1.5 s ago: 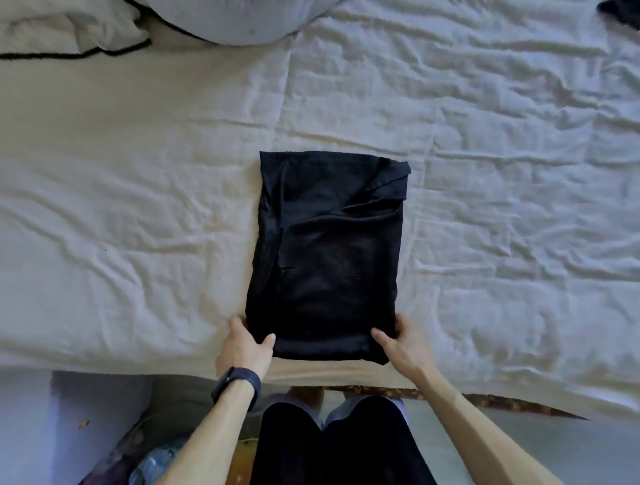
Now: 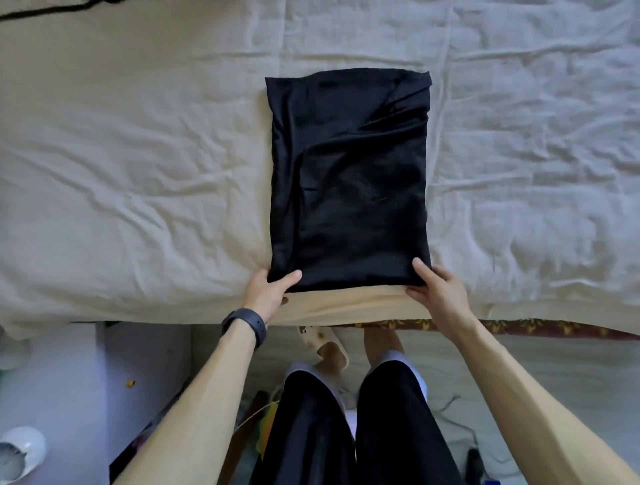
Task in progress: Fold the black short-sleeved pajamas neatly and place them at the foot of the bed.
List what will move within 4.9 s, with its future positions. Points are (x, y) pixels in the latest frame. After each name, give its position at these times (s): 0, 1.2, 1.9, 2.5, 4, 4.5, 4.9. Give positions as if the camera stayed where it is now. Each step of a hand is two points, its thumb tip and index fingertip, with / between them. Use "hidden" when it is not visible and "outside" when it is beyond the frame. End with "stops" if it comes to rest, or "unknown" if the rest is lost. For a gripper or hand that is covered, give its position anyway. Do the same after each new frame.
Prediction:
black satin short-sleeved pajamas: (350, 182) (365, 304) (354, 243) (356, 237) (356, 241) (371, 222) outside
left hand: (299, 272)/(292, 270) (297, 376)/(310, 366) (285, 203)/(286, 214) (298, 197)/(271, 188) (296, 234)/(293, 228) (302, 204)/(298, 193) outside
right hand: (413, 261)/(409, 266) (454, 366)/(446, 357) (431, 198)/(427, 209) (436, 190)/(441, 194) (417, 214)/(414, 206) (452, 201)/(452, 189) outside

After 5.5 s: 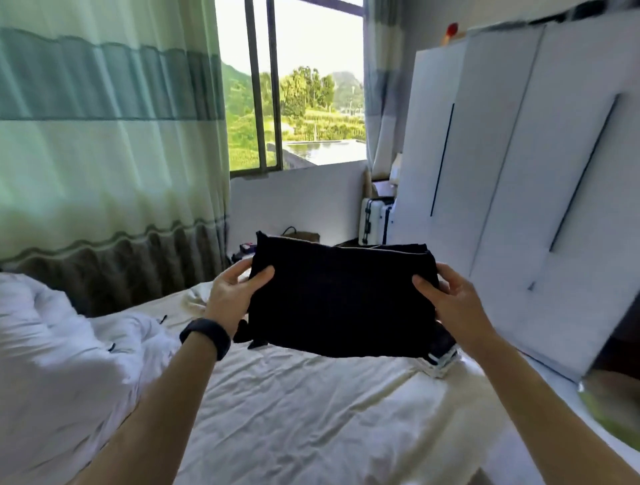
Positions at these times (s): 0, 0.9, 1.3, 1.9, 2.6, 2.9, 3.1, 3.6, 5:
black satin short-sleeved pajamas: (342, 299) (538, 275) (602, 252) (599, 200) (543, 227) (521, 240) (500, 237) (456, 232) (376, 290)
left hand: (275, 270)/(275, 260) (478, 236)/(480, 228) (546, 217)/(545, 210) (557, 177)/(555, 171) (516, 218)/(511, 216) (496, 237)/(490, 236) (477, 238)/(470, 238) (442, 239)/(437, 239) (389, 302)/(389, 309)
right hand: (414, 276)/(412, 266) (636, 267)/(632, 259) outside outside (572, 212)/(569, 211) (538, 225)/(535, 222) (513, 221)/(510, 219) (459, 218)/(456, 218) (357, 279)/(356, 280)

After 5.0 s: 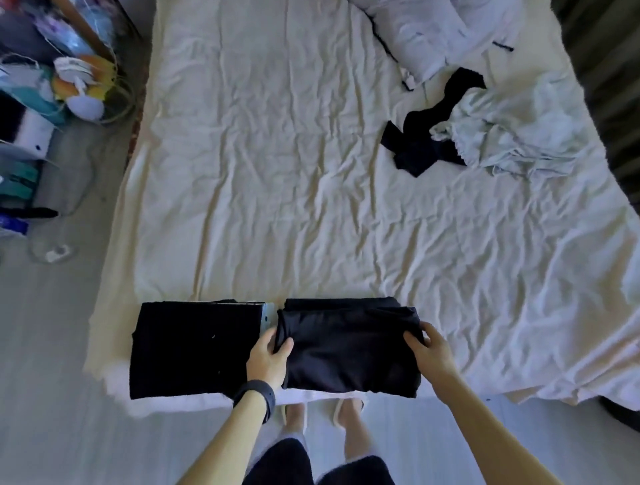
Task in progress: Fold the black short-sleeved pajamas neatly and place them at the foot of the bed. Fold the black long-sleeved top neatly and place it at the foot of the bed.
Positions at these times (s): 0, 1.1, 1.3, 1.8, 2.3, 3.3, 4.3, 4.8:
black satin short-sleeved pajamas: (348, 350) (347, 338) (345, 338) (342, 330) stops
left hand: (292, 341)/(285, 331) (332, 336)/(330, 308) (329, 339)/(328, 310) (321, 339)/(332, 307) (274, 305)/(287, 259) unknown
right hand: (407, 333)/(405, 328) (364, 317)/(371, 296) (363, 318)/(369, 296) (378, 330)/(379, 305) (474, 377)/(472, 325) unknown

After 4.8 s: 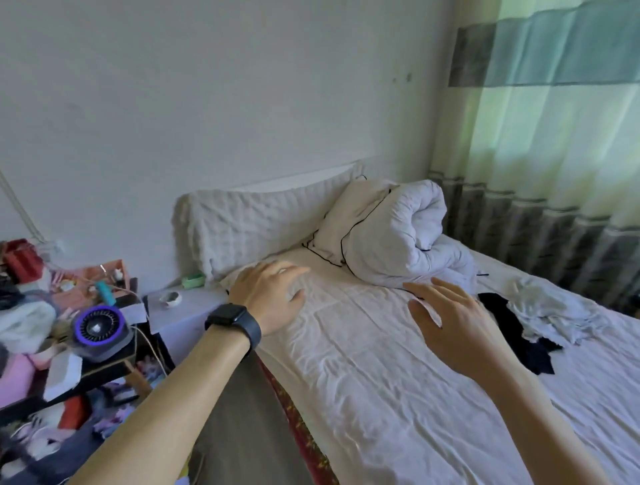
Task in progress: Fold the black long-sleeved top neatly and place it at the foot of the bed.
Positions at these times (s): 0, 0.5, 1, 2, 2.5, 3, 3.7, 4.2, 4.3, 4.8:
black long-sleeved top: (520, 338) (520, 338) (520, 338) (520, 338) (520, 338) (503, 335) (398, 258) (365, 270) (365, 263) (388, 280)
left hand: (303, 287)/(308, 264) (358, 239)/(366, 232) (390, 275)/(398, 273) (430, 364)/(440, 359) (501, 360)/(510, 353) (440, 362)/(440, 367) (334, 266)/(337, 271) (336, 248)/(345, 245) (342, 257)/(358, 247) (371, 260)/(368, 262)
right hand: (414, 303)/(407, 289) (427, 247)/(430, 242) (426, 294)/(430, 293) (466, 379)/(478, 380) (472, 394)/(491, 392) (476, 388)/(491, 390) (382, 283)/(377, 289) (357, 257)/(352, 250) (358, 250)/(352, 243) (402, 250)/(396, 239)

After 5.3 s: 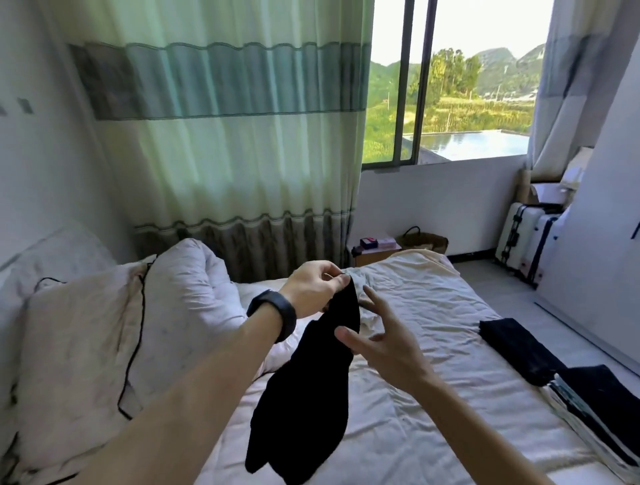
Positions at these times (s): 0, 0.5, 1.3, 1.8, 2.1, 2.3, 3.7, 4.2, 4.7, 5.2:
black long-sleeved top: (305, 395) (326, 348) (332, 347) (291, 355) (274, 385) (279, 415) (246, 354) (210, 394) (201, 455) outside
left hand: (347, 274)/(346, 283) (314, 316)/(305, 317) (302, 253)/(268, 263) (310, 224)/(296, 242) (262, 261)/(245, 269) (227, 325)/(205, 335) (168, 266)/(154, 276) (124, 326)/(117, 333) (55, 330)/(61, 340) (101, 462)/(75, 445)
right hand: (338, 333)/(355, 288) (327, 238)/(324, 242) (358, 237)/(361, 238) (296, 287)/(311, 289) (304, 333)/(309, 327) (318, 371)/(322, 376) (358, 246)/(359, 258) (316, 317)/(329, 314) (338, 319)/(364, 335) (394, 330)/(395, 336)

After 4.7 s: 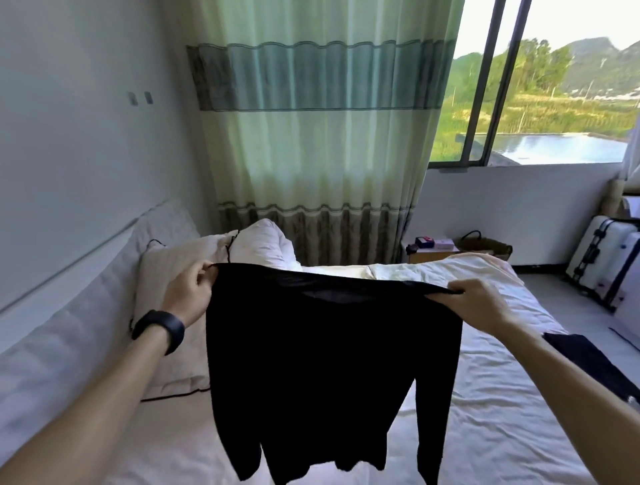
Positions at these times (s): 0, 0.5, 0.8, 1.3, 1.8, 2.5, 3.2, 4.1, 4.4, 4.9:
black long-sleeved top: (325, 370) (375, 443) (389, 463) outside outside (320, 452) (324, 482) outside outside outside
left hand: (214, 269)/(218, 277) (268, 356)/(245, 344) (237, 309)/(237, 305) outside/(182, 458) (222, 384)/(222, 376) (299, 398)/(294, 383) outside outside outside outside
right hand: (428, 292)/(452, 308) (479, 308)/(478, 313) (498, 312)/(484, 304) (550, 442)/(564, 459) (455, 402)/(495, 416) (367, 389)/(370, 377) outside outside outside outside

